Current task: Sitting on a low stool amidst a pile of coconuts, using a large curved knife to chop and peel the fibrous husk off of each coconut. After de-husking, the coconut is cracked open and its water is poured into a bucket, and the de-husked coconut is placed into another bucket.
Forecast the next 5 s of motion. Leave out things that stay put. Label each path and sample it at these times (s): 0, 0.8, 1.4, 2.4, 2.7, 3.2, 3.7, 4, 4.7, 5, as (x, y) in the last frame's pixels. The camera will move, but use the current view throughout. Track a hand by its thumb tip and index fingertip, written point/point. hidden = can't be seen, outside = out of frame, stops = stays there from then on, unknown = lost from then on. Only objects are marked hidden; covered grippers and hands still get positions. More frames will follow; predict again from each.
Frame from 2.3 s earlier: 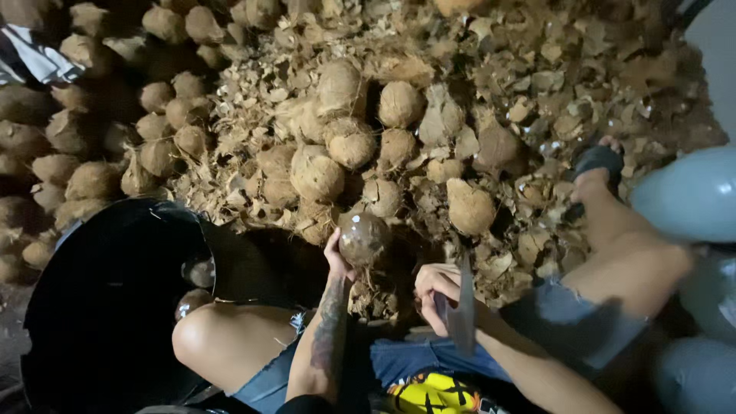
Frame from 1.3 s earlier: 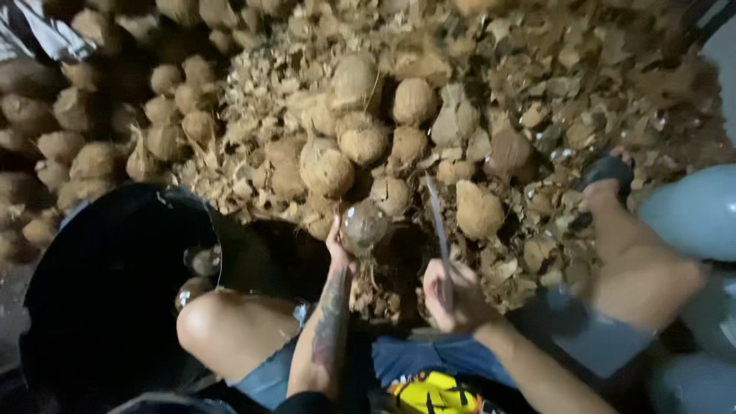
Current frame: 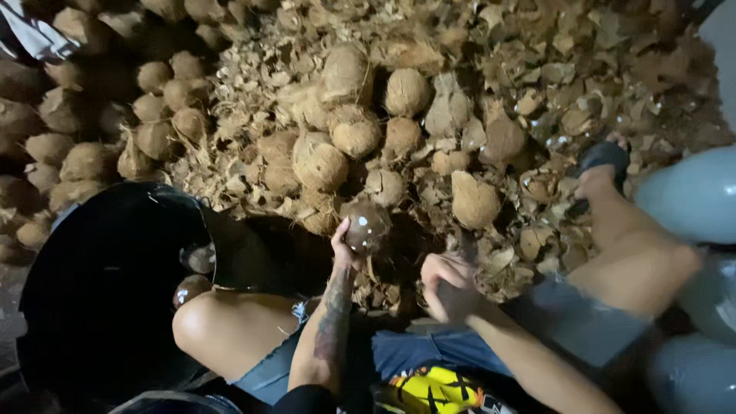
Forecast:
large curved knife: (462, 270) (427, 256) (424, 260) (406, 245) (408, 252) (411, 248) (406, 249) (421, 247) (478, 257) (438, 260)
smooth brown coconut with white spots: (367, 228) (363, 219) (366, 227) (368, 224) (369, 223) (366, 223) (365, 228) (363, 233) (381, 234) (377, 226)
left hand: (349, 217)/(362, 217) (331, 217)/(349, 210) (338, 215)/(359, 212) (349, 221)/(361, 214) (344, 221)/(361, 210) (344, 221)/(357, 218) (343, 220)/(360, 216) (335, 220)/(358, 214) (363, 216)/(376, 217) (361, 225)/(363, 209)
right hand: (428, 288)/(436, 304) (430, 293)/(438, 301) (427, 297)/(432, 308) (423, 291)/(430, 294) (418, 308)/(423, 315) (422, 291)/(427, 295) (421, 294)/(425, 290) (427, 288)/(444, 309) (429, 294)/(434, 305) (434, 300)/(444, 314)

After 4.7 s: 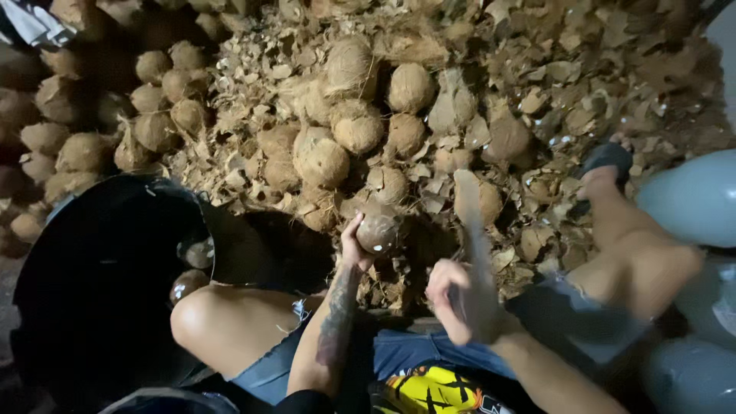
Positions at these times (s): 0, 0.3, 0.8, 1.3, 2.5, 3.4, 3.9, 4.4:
large curved knife: (477, 253) (436, 255) (418, 257) (398, 249) (404, 247) (466, 272) (448, 209) (404, 246)
smooth brown coconut with white spots: (378, 229) (374, 220) (363, 221) (363, 222) (356, 221) (361, 217) (358, 213) (363, 216)
left hand: (360, 211)/(374, 211) (358, 219)/(360, 203) (348, 220)/(357, 209) (350, 219)/(358, 212) (338, 209)/(355, 208) (343, 207)/(359, 206) (339, 200)/(356, 201) (344, 207)/(364, 204)
right hand: (427, 291)/(432, 301) (431, 295)/(441, 309) (424, 290)/(430, 302) (417, 292)/(431, 302) (419, 283)/(422, 268) (427, 277)/(434, 289) (436, 281)/(442, 288) (413, 297)/(417, 298)

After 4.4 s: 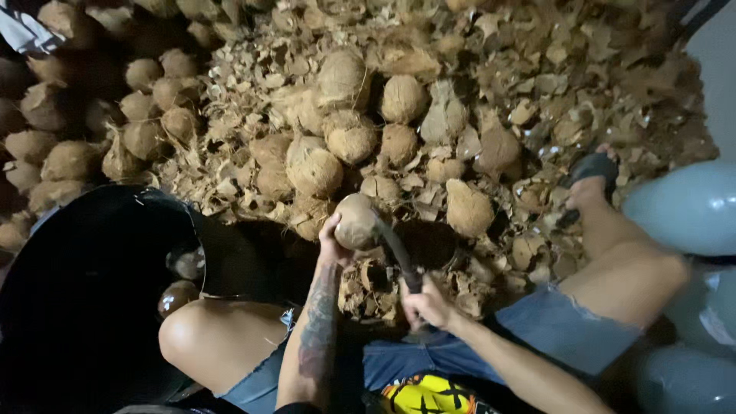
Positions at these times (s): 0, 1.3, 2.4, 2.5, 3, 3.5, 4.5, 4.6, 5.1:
large curved knife: (398, 251) (420, 236) (415, 248) (425, 239) (425, 230) (420, 252) (466, 302) (382, 281) (383, 257)
smooth brown coconut with white spots: (358, 221) (366, 224) (359, 219) (356, 229) (352, 215) (367, 240) (349, 228) (353, 229) (358, 232)
left hand: (338, 212)/(358, 209) (338, 215)/(358, 215) (334, 212)/(356, 207) (332, 210)/(355, 209) (326, 202)/(345, 201) (355, 210)/(367, 212) (319, 218)/(339, 214) (326, 215)/(345, 211) (338, 210)/(352, 208)
right hand: (407, 302)/(411, 303) (424, 285)/(428, 300) (430, 293)/(436, 301) (426, 293)/(435, 309) (429, 276)/(434, 293) (432, 295)/(442, 302) (421, 300)/(432, 304) (414, 294)/(420, 297) (420, 305)/(422, 297)

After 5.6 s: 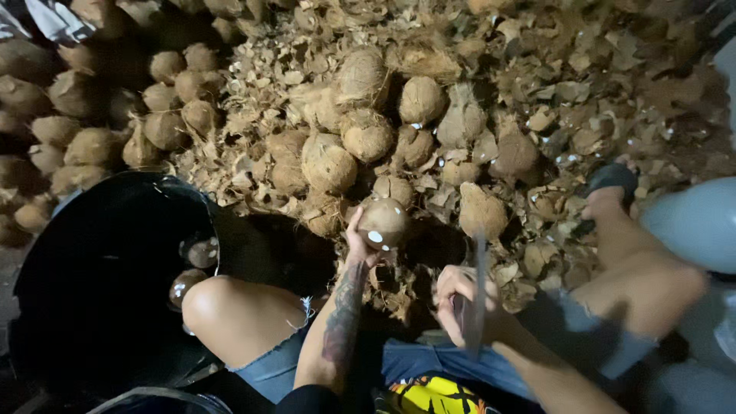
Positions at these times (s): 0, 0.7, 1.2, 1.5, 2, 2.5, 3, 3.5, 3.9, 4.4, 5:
large curved knife: (477, 293) (438, 298) (441, 296) (436, 244) (412, 252) (435, 249) (435, 249) (448, 239) (421, 286) (385, 276) (429, 182)
smooth brown coconut with white spots: (383, 224) (367, 218) (366, 221) (366, 220) (372, 235) (372, 229) (381, 231) (370, 211) (366, 226) (373, 232) (366, 233)
left hand: (361, 208)/(382, 206) (339, 208)/(363, 204) (341, 207)/(363, 206) (337, 207)/(361, 200) (353, 217)/(368, 217) (357, 210)/(370, 214) (373, 211)/(372, 209) (323, 198)/(357, 194) (338, 215)/(359, 211) (352, 208)/(370, 214) (350, 211)/(366, 215)
right hand: (440, 298)/(447, 305) (438, 289)/(440, 291) (428, 323)/(432, 291) (442, 285)/(451, 301) (427, 299)/(433, 301) (441, 297)/(443, 293) (440, 293)/(440, 288) (448, 282)/(451, 289) (441, 323)/(444, 300) (424, 311)/(426, 292) (429, 212)/(443, 206)

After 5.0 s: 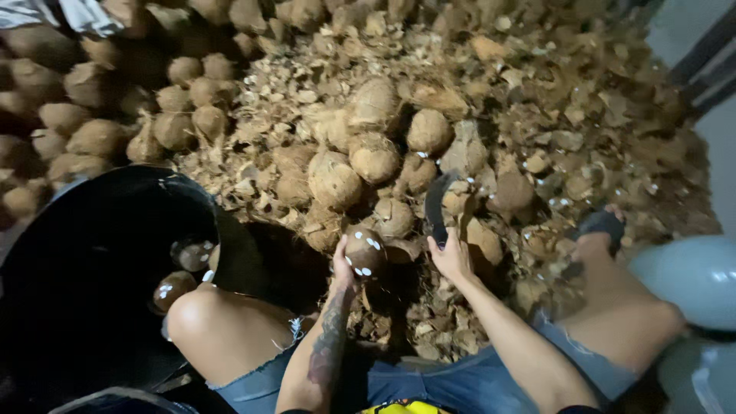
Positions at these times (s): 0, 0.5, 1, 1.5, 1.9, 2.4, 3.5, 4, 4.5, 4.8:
smooth brown coconut with white spots: (365, 252) (358, 260) (382, 225) (259, 197) (159, 255) (184, 268) hidden hidden hidden hidden
fibrous tan coconut: (335, 181) (335, 181) (335, 181) (335, 181) (335, 181) (335, 181) (335, 181) (335, 181) (347, 169) (349, 170)
left hand: (352, 229)/(366, 235) (342, 238)/(356, 239) (336, 209)/(358, 215) (107, 244)/(155, 235) (123, 359)/(65, 369) (133, 367)/(83, 369) (82, 351)/(19, 347) (222, 148)/(181, 119) (369, 181)/(343, 169) (364, 183)/(334, 167)
right hand: (428, 237)/(442, 233) (432, 237)/(449, 222) (379, 209)/(385, 209) (260, 191)/(257, 176) (148, 275)/(143, 235) (187, 295)/(173, 260) (296, 193)/(285, 168) (479, 227)/(478, 224) (445, 242)/(457, 226) (447, 251)/(454, 245)

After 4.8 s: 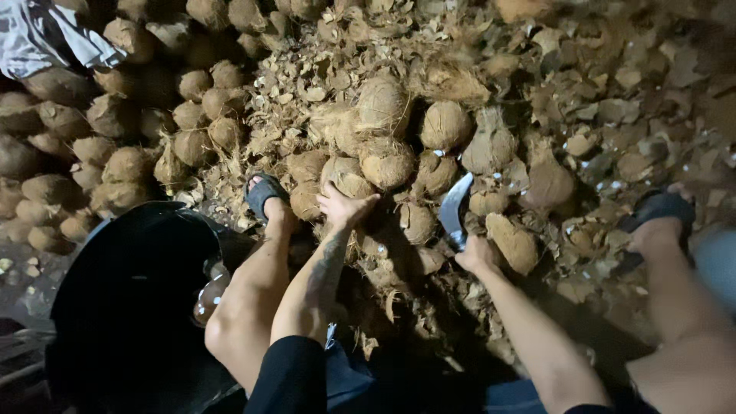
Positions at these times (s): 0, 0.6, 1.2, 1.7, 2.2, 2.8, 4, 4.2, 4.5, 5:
large curved knife: (452, 210) (480, 213) (524, 273) (464, 274) (446, 277) (466, 280) (448, 266) (444, 289) (466, 287) (487, 312)
fibrous tan coconut: (347, 184) (372, 203) (394, 256) (401, 254) (407, 259) (406, 262) (399, 260) stops
left hand: (362, 199)/(330, 185) (354, 188)/(358, 188) (361, 247)/(382, 241) (378, 245)/(396, 242) (380, 247)/(399, 244) (378, 249)/(395, 245) (368, 251)/(387, 246) (372, 256)/(390, 251) (361, 252)/(379, 247) (371, 254)/(384, 250)
right hand: (459, 260)/(468, 251) (478, 267)/(481, 264) (465, 340)/(469, 340) (451, 335)/(456, 348) (447, 341)/(451, 356) (448, 336)/(458, 364) (452, 332)/(462, 336) (449, 333)/(455, 341) (442, 341)/(449, 352) (448, 343)/(451, 351)

